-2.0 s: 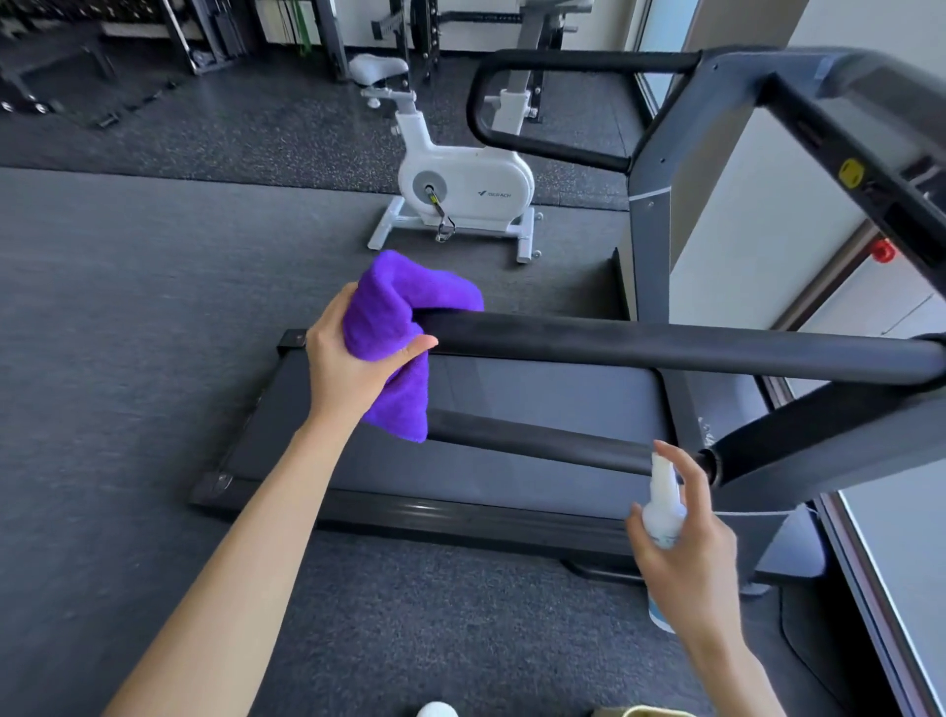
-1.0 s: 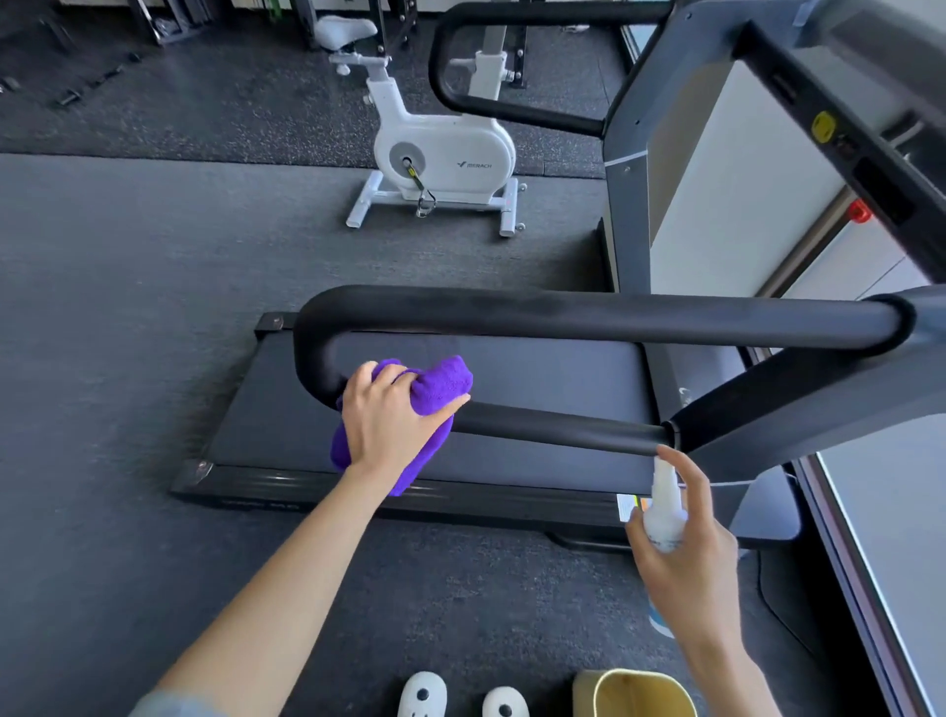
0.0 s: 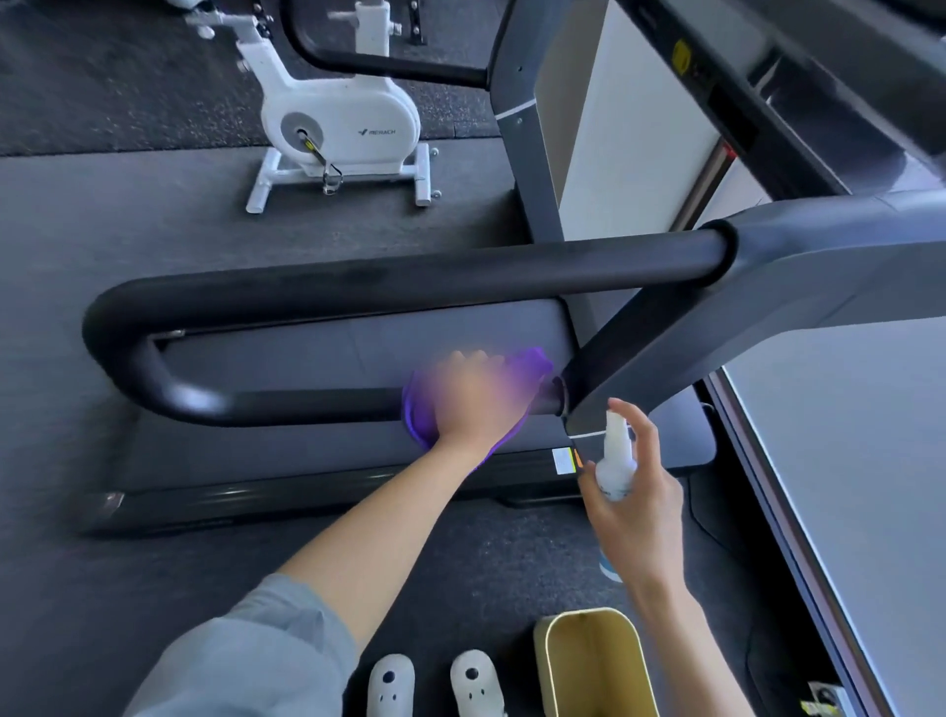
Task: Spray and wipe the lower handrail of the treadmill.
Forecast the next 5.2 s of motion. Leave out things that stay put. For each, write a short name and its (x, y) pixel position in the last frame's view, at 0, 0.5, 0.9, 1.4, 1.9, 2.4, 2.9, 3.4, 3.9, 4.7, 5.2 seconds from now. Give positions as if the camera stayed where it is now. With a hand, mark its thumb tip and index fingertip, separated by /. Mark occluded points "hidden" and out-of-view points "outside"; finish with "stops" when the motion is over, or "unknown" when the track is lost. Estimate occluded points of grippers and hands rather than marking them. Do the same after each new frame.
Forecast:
purple towel: (476, 399) (378, 410) (219, 453) (104, 296) (360, 271) (527, 259) (498, 264) (145, 296) (193, 289) (628, 260) (358, 277)
clear spray bottle: (615, 485) (583, 466) (506, 478) (474, 483) (512, 467) (625, 467) (660, 451) (530, 421) (547, 420) (783, 481) (625, 427)
left hand: (535, 375)/(493, 390) (421, 403)/(391, 387) (232, 413)/(204, 437) (67, 207)/(80, 278) (467, 208)/(414, 251) (661, 209)/(576, 232) (604, 248)/(537, 223) (201, 254)/(166, 263) (313, 224)/(253, 261) (791, 221)/(700, 205) (448, 258)/(386, 246)
right hand: (587, 469)/(604, 410) (561, 456)/(572, 386) (487, 466)/(485, 397) (452, 466)/(448, 394) (486, 450)/(494, 378) (595, 441)/(625, 367) (632, 426)/(664, 349) (504, 399)/(516, 322) (522, 398)/(542, 322) (734, 448)/(806, 375) (590, 402)/(629, 315)

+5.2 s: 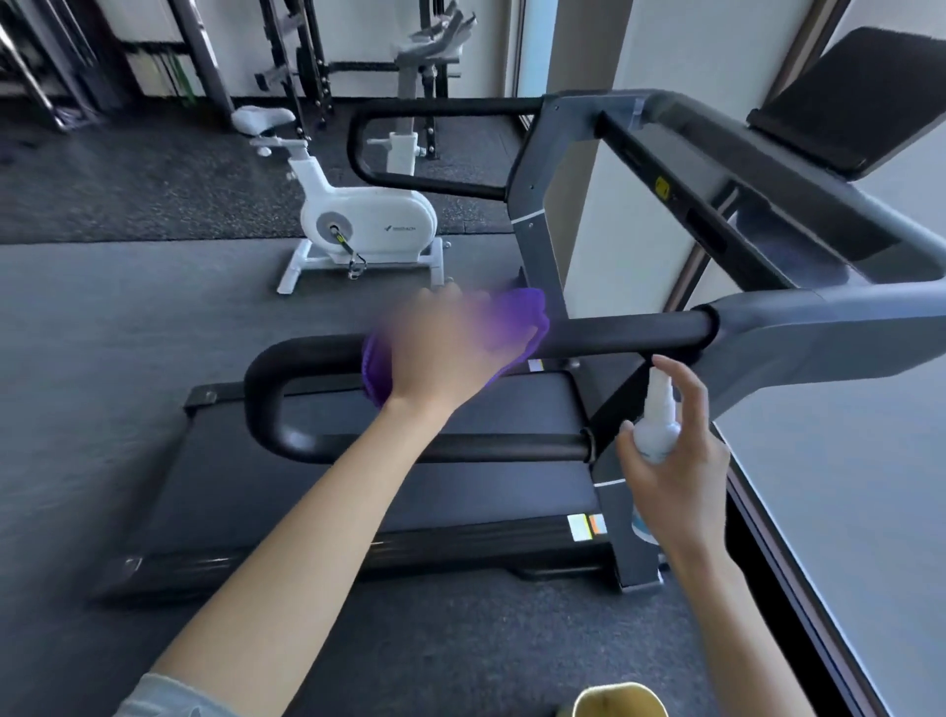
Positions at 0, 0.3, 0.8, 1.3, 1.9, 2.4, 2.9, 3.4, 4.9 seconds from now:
purple towel: (455, 340) (311, 354) (287, 452) (335, 430) (472, 444) (447, 446) (565, 435) (659, 317) (749, 326)
clear spray bottle: (655, 446) (606, 461) (535, 499) (544, 501) (644, 482) (636, 468) (711, 459) (855, 426) (916, 442)
left hand: (524, 327)/(473, 320) (352, 332)/(310, 328) (282, 422)/(255, 422) (369, 424)/(328, 412) (529, 416)/(497, 435) (491, 439)/(460, 437) (581, 392)/(553, 399) (743, 268)/(682, 276) (855, 342)/(851, 286)
right hand: (627, 431)/(653, 366) (586, 444)/(609, 378) (528, 482)/(544, 417) (533, 485)/(546, 422) (618, 473)/(636, 414) (614, 461)/(628, 400) (680, 446)/(710, 388) (801, 411)/(854, 346) (855, 427)/(922, 367)

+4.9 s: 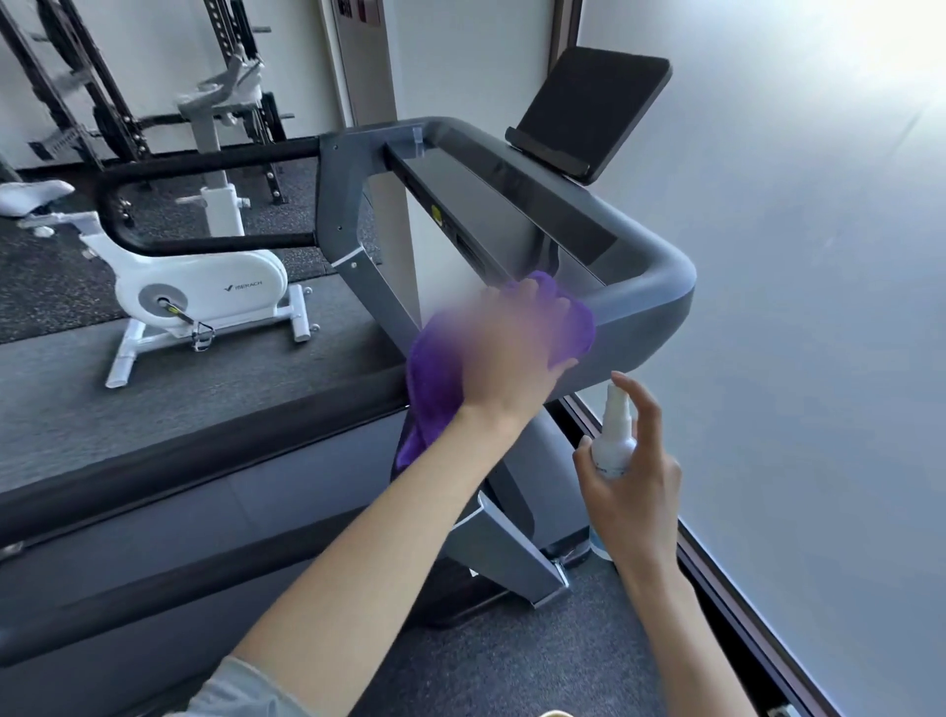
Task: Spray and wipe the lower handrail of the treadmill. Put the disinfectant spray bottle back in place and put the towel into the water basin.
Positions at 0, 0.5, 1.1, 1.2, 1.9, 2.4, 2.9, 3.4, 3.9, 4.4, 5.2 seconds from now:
purple towel: (480, 362) (485, 350) (344, 411) (376, 404) (30, 520) (376, 338) (415, 338) (414, 331) (511, 423) outside outside
clear spray bottle: (612, 463) (632, 473) (591, 472) (578, 464) (467, 452) (568, 225) (590, 226) (587, 227) (587, 227) (587, 227) hidden
left hand: (572, 358)/(555, 303) (563, 336)/(529, 285) (410, 347)/(365, 339) (448, 364)/(404, 327) (115, 454)/(53, 446) (395, 234)/(360, 284) (449, 238)/(419, 276) (435, 236)/(409, 282) (535, 327)/(569, 309) outside outside
right hand: (585, 446)/(609, 380) (606, 454)/(631, 389) (565, 456)/(587, 391) (554, 447)/(571, 381) (439, 434)/(446, 366) (558, 241)/(593, 140) (574, 234)/(601, 166) (554, 209)/(611, 128) (549, 398)/(584, 316) outside outside

